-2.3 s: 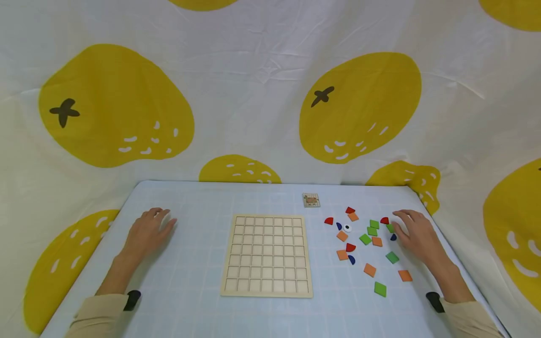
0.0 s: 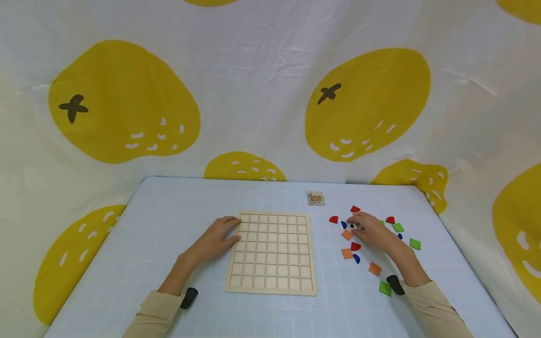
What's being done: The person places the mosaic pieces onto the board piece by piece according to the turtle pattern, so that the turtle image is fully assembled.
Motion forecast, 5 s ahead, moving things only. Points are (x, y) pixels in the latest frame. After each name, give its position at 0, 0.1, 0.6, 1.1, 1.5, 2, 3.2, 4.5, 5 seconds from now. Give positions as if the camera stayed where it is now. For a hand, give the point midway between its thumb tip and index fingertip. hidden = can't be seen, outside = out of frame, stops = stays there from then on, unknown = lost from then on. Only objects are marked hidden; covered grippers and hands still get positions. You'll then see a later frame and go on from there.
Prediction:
white eye tile: (353, 225) (352, 226) (353, 227) (352, 225) (344, 222) (329, 213) (283, 212) (248, 225) (243, 227)
right hand: (349, 231) (349, 231) (350, 230) (352, 228) (345, 223) (329, 214) (282, 212) (246, 222) (241, 226)

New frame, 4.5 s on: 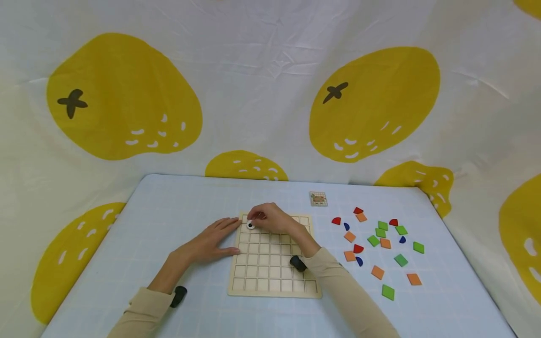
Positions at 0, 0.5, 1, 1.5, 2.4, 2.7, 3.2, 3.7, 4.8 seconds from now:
right hand: (248, 223) (242, 226) (243, 227) (259, 225) (307, 224) (323, 224) (347, 227) (367, 231) (371, 240)

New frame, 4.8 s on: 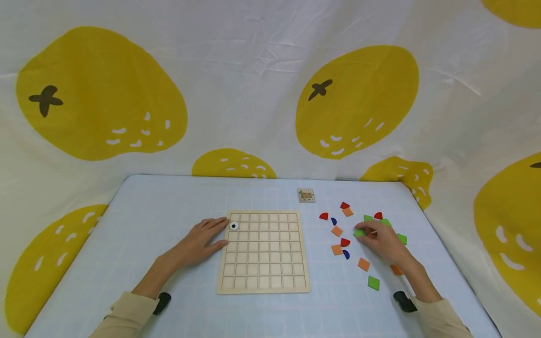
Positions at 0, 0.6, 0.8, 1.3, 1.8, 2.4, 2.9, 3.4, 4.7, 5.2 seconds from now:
green square tile: (359, 233) (342, 224) (332, 222) (309, 215) (285, 215) (259, 221) (242, 229) (234, 234) stops
right hand: (357, 234) (342, 224) (331, 221) (309, 216) (283, 215) (258, 219) (240, 228) (232, 234) (248, 230) (275, 222)

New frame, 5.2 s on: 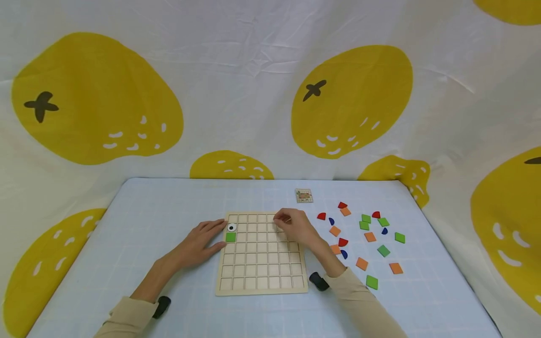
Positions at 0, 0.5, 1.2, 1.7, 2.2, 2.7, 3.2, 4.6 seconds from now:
red quarter-circle tile: (321, 216) (321, 216) (321, 216) (322, 216) (323, 215) (316, 211) (295, 208) (243, 224)
right hand: (273, 223) (297, 217) (321, 213) (321, 216) (319, 215) (311, 214) (290, 212) (239, 222)

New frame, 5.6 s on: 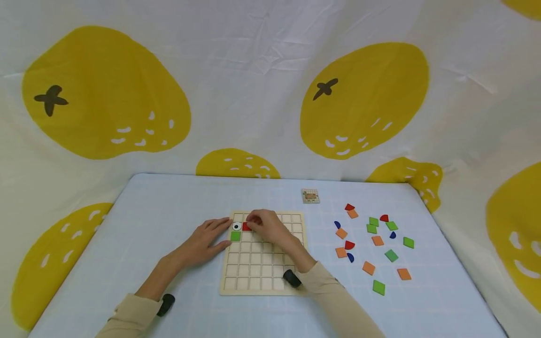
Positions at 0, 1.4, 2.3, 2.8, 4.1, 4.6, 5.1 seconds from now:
green square tile: (379, 287) (379, 287) (379, 287) (379, 287) (359, 272) (341, 257) (319, 245)
right hand: (245, 225) (306, 233) (348, 251) (365, 272) (358, 273) (341, 258) (318, 247)

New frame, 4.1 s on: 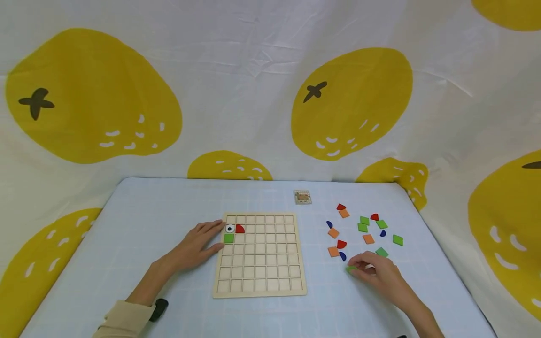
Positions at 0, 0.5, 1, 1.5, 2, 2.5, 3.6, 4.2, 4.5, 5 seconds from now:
green square tile: (351, 269) (333, 255) (311, 244) (291, 237) (270, 234) (252, 235) (239, 238) stops
right hand: (350, 271) (333, 256) (310, 247) (290, 239) (267, 235) (250, 235) (239, 238) (246, 236) (258, 236) (282, 234)

